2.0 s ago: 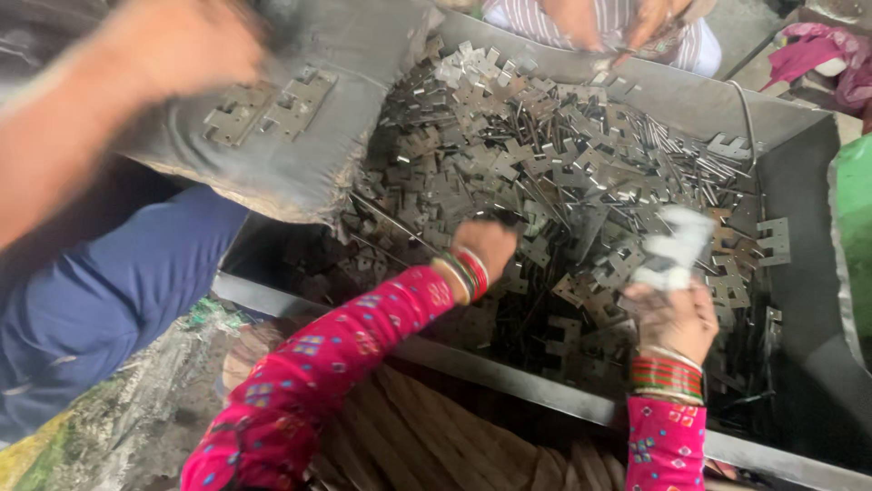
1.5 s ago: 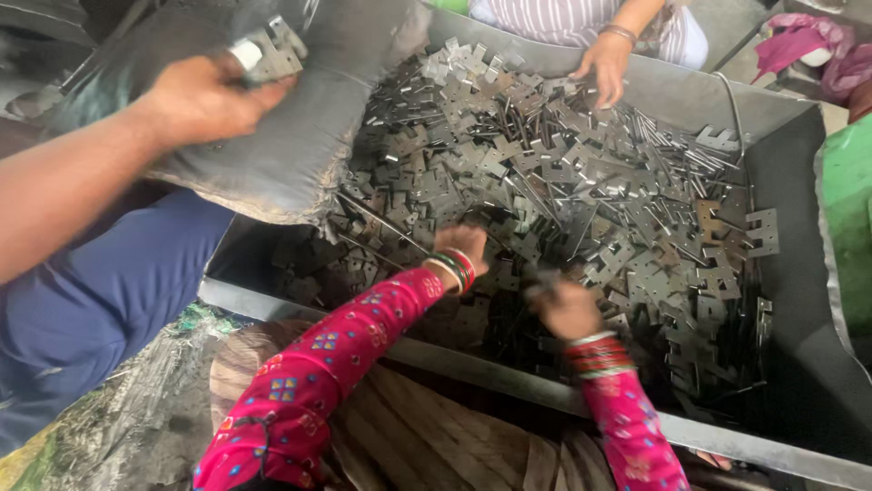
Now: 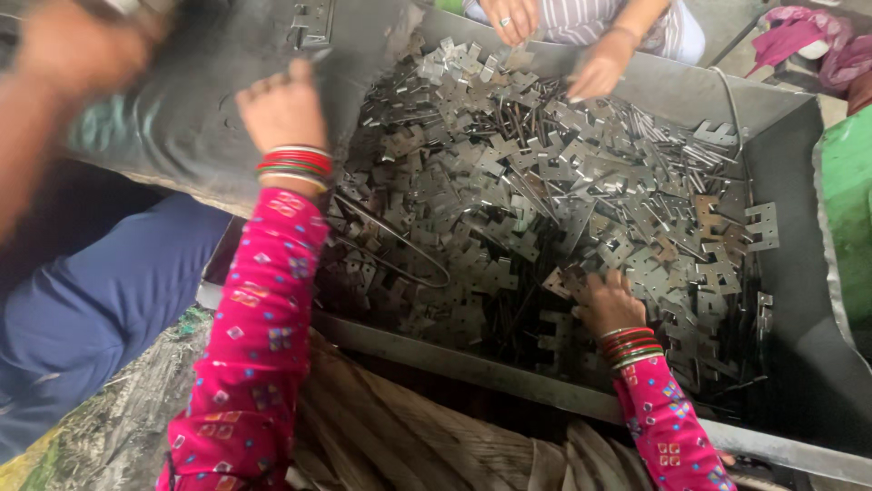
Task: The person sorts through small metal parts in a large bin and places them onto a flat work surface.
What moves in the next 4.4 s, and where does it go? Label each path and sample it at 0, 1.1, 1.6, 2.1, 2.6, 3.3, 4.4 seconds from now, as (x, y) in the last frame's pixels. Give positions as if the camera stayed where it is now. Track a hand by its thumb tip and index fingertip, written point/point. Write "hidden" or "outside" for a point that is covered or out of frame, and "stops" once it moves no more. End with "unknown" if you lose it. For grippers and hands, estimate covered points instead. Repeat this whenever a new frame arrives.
notched steel hinge leaf: hidden (491, 221) (491, 209) (525, 245) (435, 135) (253, 109) (253, 109)
notched steel hinge leaf: hidden hidden hidden hidden hidden (650, 241) (654, 279)
left hand: (303, 88)/(302, 80) (505, 218)/(499, 209) (494, 206)/(499, 186) (542, 249)/(526, 242) (443, 171)/(448, 151) (501, 252)/(504, 242) (509, 237)/(510, 229)
right hand: (576, 312)/(590, 282) (614, 274)/(636, 260) (521, 309)/(515, 299) (591, 272)/(576, 275) (546, 305)/(554, 275) (675, 271)/(670, 253) (643, 275)/(645, 263)

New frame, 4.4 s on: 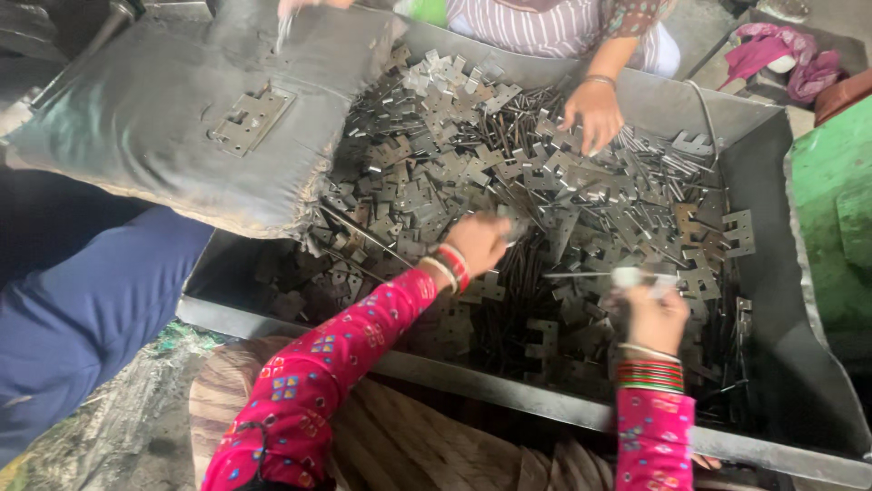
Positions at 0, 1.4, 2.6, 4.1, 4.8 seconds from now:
notched steel hinge leaf: (510, 226) hidden (246, 115) hidden hidden
notched steel hinge leaf: hidden hidden (485, 173) (234, 116) (234, 116)
notched steel hinge leaf: hidden hidden hidden (609, 260) (511, 249)
left hand: (501, 247)/(502, 239) (353, 102)/(342, 61) (469, 187)/(466, 155) (395, 137)/(389, 117) (484, 180)/(478, 176)
right hand: (631, 283)/(632, 271) (665, 279)/(660, 286) (623, 256)/(610, 255) (651, 265)/(645, 259) (499, 250)/(527, 260)

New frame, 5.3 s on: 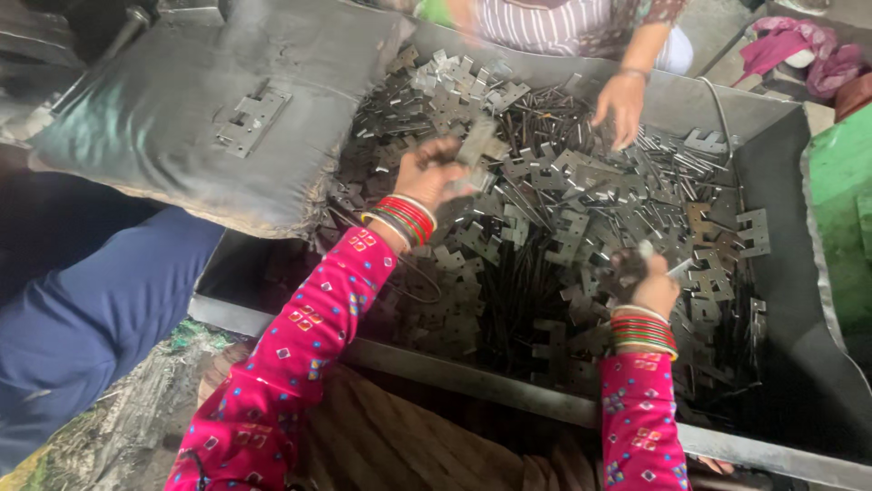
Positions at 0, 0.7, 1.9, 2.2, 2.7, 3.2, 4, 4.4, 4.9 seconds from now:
notched steel hinge leaf: (477, 153) (531, 239) (275, 125) stops
notched steel hinge leaf: hidden hidden (619, 282) (611, 282) (596, 282) hidden hidden hidden hidden
notched steel hinge leaf: hidden hidden hidden hidden (478, 192) (519, 232) (232, 124) stops
notched steel hinge leaf: hidden hidden hidden hidden hidden hidden hidden (683, 276) (538, 294)
left hand: (468, 165)/(456, 135) (509, 254)/(519, 229) (463, 261)/(461, 254) (489, 268)/(486, 231) (471, 156)/(483, 168) (498, 234)/(509, 218) (442, 168)/(441, 152) (483, 290)/(485, 287) (493, 262)/(490, 251)
right hand: (648, 250)/(639, 252) (561, 268)/(564, 253) (641, 254)/(632, 255) (517, 275)/(534, 273) (617, 242)/(601, 245) (554, 267)/(538, 262) (583, 280)/(609, 278) (720, 277)/(716, 275) (541, 302)/(546, 290)

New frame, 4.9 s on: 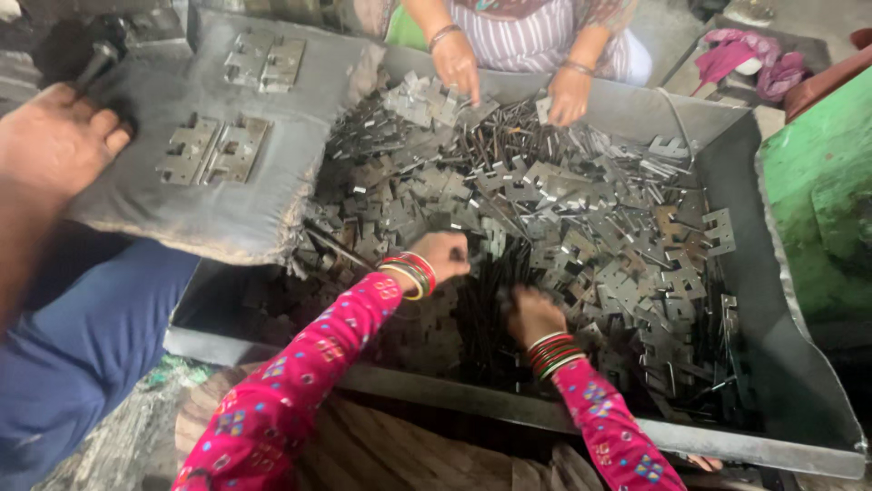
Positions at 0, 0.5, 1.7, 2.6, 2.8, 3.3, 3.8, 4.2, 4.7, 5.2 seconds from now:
notched steel hinge leaf: (465, 248) (481, 233) (506, 293) (169, 127) (153, 149) (153, 149) (153, 149) (153, 149) hidden hidden
notched steel hinge leaf: hidden hidden hidden hidden hidden (611, 297) (478, 323) (566, 284) hidden hidden
notched steel hinge leaf: hidden hidden hidden hidden hidden hidden (461, 258) (478, 239) (466, 217) (503, 302)
thin steel hinge pin: hidden hidden hidden hidden hidden hidden hidden (526, 299) (556, 321) hidden
left hand: (465, 272)/(461, 262) (478, 234)/(474, 209) (498, 310)/(500, 276) (156, 128)/(142, 109) (277, 106)/(254, 74) (454, 331)/(455, 322) (453, 283)/(446, 273) (458, 239)/(465, 224) (460, 184)/(472, 208) (500, 296)/(503, 280)
right hand: (514, 308)/(519, 296) (498, 316)/(513, 310) (533, 278)/(506, 283) (553, 316)/(564, 303) (548, 313)/(562, 304) (658, 265)/(616, 266) (489, 332)/(487, 319) (557, 277)/(555, 270) (566, 287)/(558, 277) (524, 287)/(505, 283)

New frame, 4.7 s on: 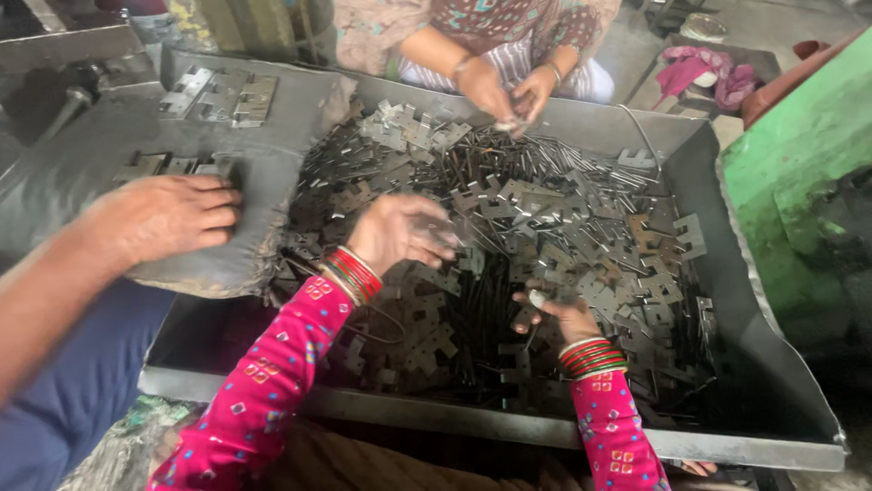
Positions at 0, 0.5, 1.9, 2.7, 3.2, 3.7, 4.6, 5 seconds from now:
notched steel hinge leaf: (439, 235) (482, 316) (308, 138) (218, 180) (218, 180) (218, 180) hidden hidden
notched steel hinge leaf: hidden hidden hidden (537, 313) (519, 300) (504, 279) hidden hidden
notched steel hinge leaf: hidden hidden hidden hidden hidden (458, 304) (470, 258) (298, 148)
left hand: (426, 204)/(439, 226) (478, 310)/(480, 294) (279, 167)/(280, 160) (440, 321)/(438, 323) (433, 343)/(431, 336) (459, 307)/(464, 294) (456, 271)/(459, 250) (273, 168)/(272, 161)
right hand: (538, 298)/(531, 288) (498, 300)/(480, 297) (533, 326)/(537, 300) (538, 317)/(543, 307) (510, 302)/(508, 302) (491, 293)/(492, 281) (535, 290)/(555, 286) (573, 297)/(588, 287)

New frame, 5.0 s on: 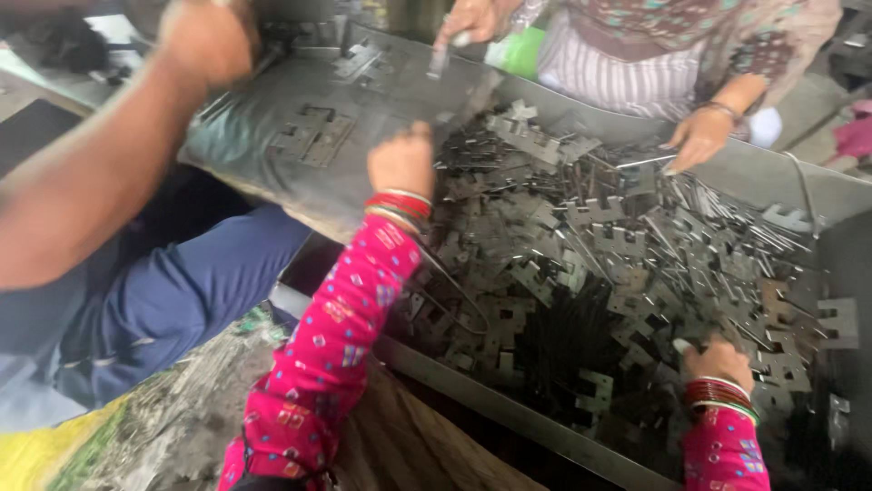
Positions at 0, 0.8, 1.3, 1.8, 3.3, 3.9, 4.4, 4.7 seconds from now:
notched steel hinge leaf: (439, 130) (367, 137) (322, 142) (322, 142) hidden hidden hidden hidden
notched steel hinge leaf: hidden hidden hidden (551, 278) (587, 285) (384, 138) (368, 154) (368, 154)
notched steel hinge leaf: hidden hidden hidden hidden hidden hidden (733, 340) (599, 322)
left hand: (417, 144)/(417, 138) (519, 306)/(518, 308) (522, 297)/(525, 288) (552, 273)/(540, 265) (561, 296)/(579, 271) (384, 153)/(379, 142) (518, 329)/(513, 328) (520, 297)/(519, 291)
right hand: (683, 344)/(704, 338) (692, 348)/(701, 335) (783, 332)/(736, 329) (533, 383)/(547, 368) (621, 319)/(633, 308) (686, 316)/(691, 304) (755, 321)/(733, 313) (583, 326)/(594, 320)

